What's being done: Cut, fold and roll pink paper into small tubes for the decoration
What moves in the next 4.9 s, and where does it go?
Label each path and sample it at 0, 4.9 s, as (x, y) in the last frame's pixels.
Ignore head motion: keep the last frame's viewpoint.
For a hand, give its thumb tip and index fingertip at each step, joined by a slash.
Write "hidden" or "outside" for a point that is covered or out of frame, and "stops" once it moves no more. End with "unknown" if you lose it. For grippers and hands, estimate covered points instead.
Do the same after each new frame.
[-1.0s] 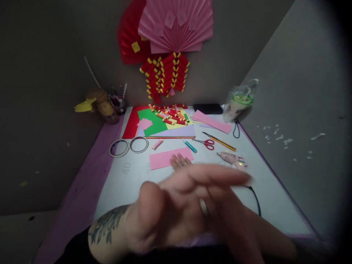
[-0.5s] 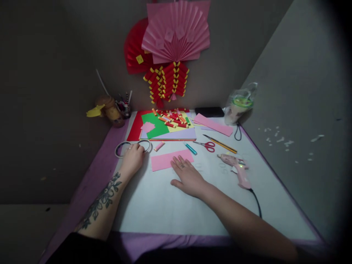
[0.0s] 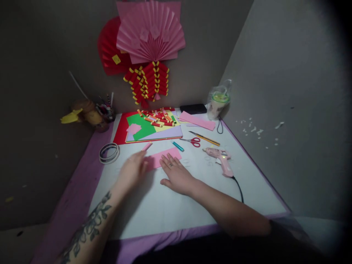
left hand: (144, 163)/(144, 153) (161, 163)/(165, 157)

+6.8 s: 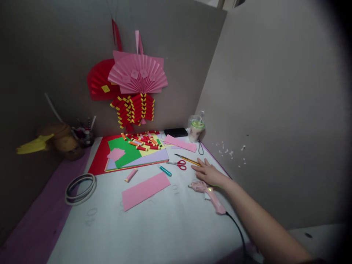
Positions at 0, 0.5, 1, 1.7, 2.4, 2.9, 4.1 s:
yellow utility knife: (190, 161) (190, 161) (190, 161) (190, 161) (190, 161) (190, 161) (190, 175)
teal lighter: (166, 171) (166, 171) (166, 171) (166, 171) (165, 172) (149, 168) (141, 172)
pink hot glue gun: (207, 192) (207, 192) (206, 191) (210, 177) stops
wide pink paper strip: (146, 191) (146, 191) (146, 191) (143, 187) (137, 189) stops
right hand: (197, 174)/(192, 168) (214, 184)/(212, 176) (221, 207)/(221, 203) (167, 202)/(160, 188) (170, 177)/(169, 175) (154, 167)/(149, 166) (197, 178)/(191, 174)

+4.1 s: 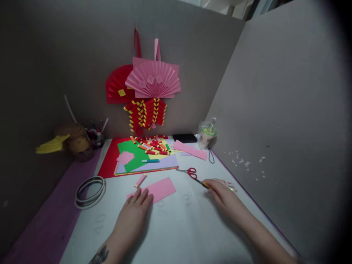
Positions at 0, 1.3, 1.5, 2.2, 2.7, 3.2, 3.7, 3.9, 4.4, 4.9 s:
pink paper tube with yellow ends: (140, 180) (140, 180) (140, 180) (137, 182) (132, 184) (147, 190) (146, 188) stops
yellow utility knife: (203, 184) (227, 176) (217, 178) (156, 157) (162, 178) (166, 182) (168, 180) (167, 179) (167, 180) (166, 184)
pink hot glue gun: (228, 186) (216, 173) (215, 177) stops
left hand: (139, 210)/(152, 196) (141, 210)/(152, 196) (145, 208)/(153, 197) (133, 185)/(136, 181) (131, 189)/(132, 178) (144, 193)/(144, 187) (143, 192)/(144, 189) (143, 194)/(144, 189) (140, 192)/(137, 191) (141, 192)/(140, 192)
right hand: (212, 189)/(205, 183) (230, 179)/(227, 175) (213, 181)/(208, 178) (154, 163)/(154, 160) (153, 184)/(151, 178) (153, 190)/(152, 185) (155, 188)/(155, 186) (153, 186)/(156, 187) (155, 182)/(159, 187) (155, 182)/(158, 188)

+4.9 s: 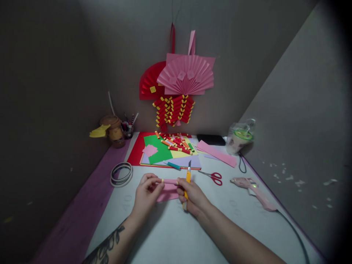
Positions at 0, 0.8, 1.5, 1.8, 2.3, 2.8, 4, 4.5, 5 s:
pink paper tube with yellow ends: (170, 181) (169, 183) (170, 182) (169, 182) (169, 182) (165, 180) (169, 189) stops
yellow utility knife: (188, 182) (188, 183) (188, 182) (188, 182) (189, 182) (187, 174) (195, 179) stops
left hand: (163, 183)/(162, 183) (162, 183)/(162, 185) (162, 184)/(163, 185) (161, 183)/(162, 185) (162, 182)/(162, 184) (158, 179)/(158, 183) (166, 191)/(170, 192) stops
right hand: (177, 178)/(179, 184) (175, 180)/(181, 187) (176, 180)/(181, 187) (175, 181)/(180, 187) (175, 181)/(181, 187) (180, 174)/(181, 178) (173, 190)/(171, 192) stops

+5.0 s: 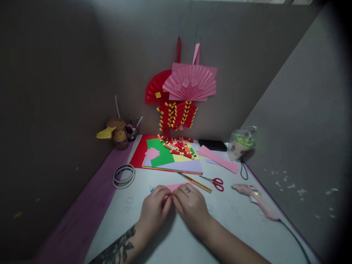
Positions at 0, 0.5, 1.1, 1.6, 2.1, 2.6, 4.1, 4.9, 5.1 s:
pink paper tube with yellow ends: (171, 194) (172, 194) (169, 180) (173, 182) (171, 186) (167, 185) (166, 191) (170, 195) (171, 196)
left hand: (169, 196)/(173, 197) (170, 197)/(172, 199) (161, 184)/(162, 185) (163, 187)/(165, 188) (164, 187)/(164, 190) (161, 184)/(160, 188) (163, 186)/(164, 182) (175, 198)/(174, 195) (176, 199)/(176, 194)
right hand: (175, 194)/(172, 198) (176, 196)/(173, 200) (185, 183)/(183, 183) (182, 182)/(182, 185) (178, 188)/(182, 192) (180, 185)/(179, 192) (174, 204)/(170, 204) (177, 194)/(175, 197) (178, 194)/(176, 198)

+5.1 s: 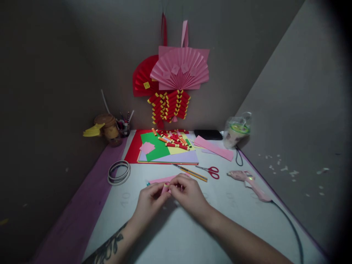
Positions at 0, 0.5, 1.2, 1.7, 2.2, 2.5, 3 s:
pink paper tube with yellow ends: (166, 188) (165, 188) (168, 189) (168, 190) (166, 195) (165, 196) (170, 197)
left hand: (170, 191)/(171, 187) (170, 192)/(168, 180) (171, 195)/(170, 178) (175, 194)/(172, 178) (169, 188)/(171, 177) (167, 186)/(172, 178) (168, 190)/(169, 193)

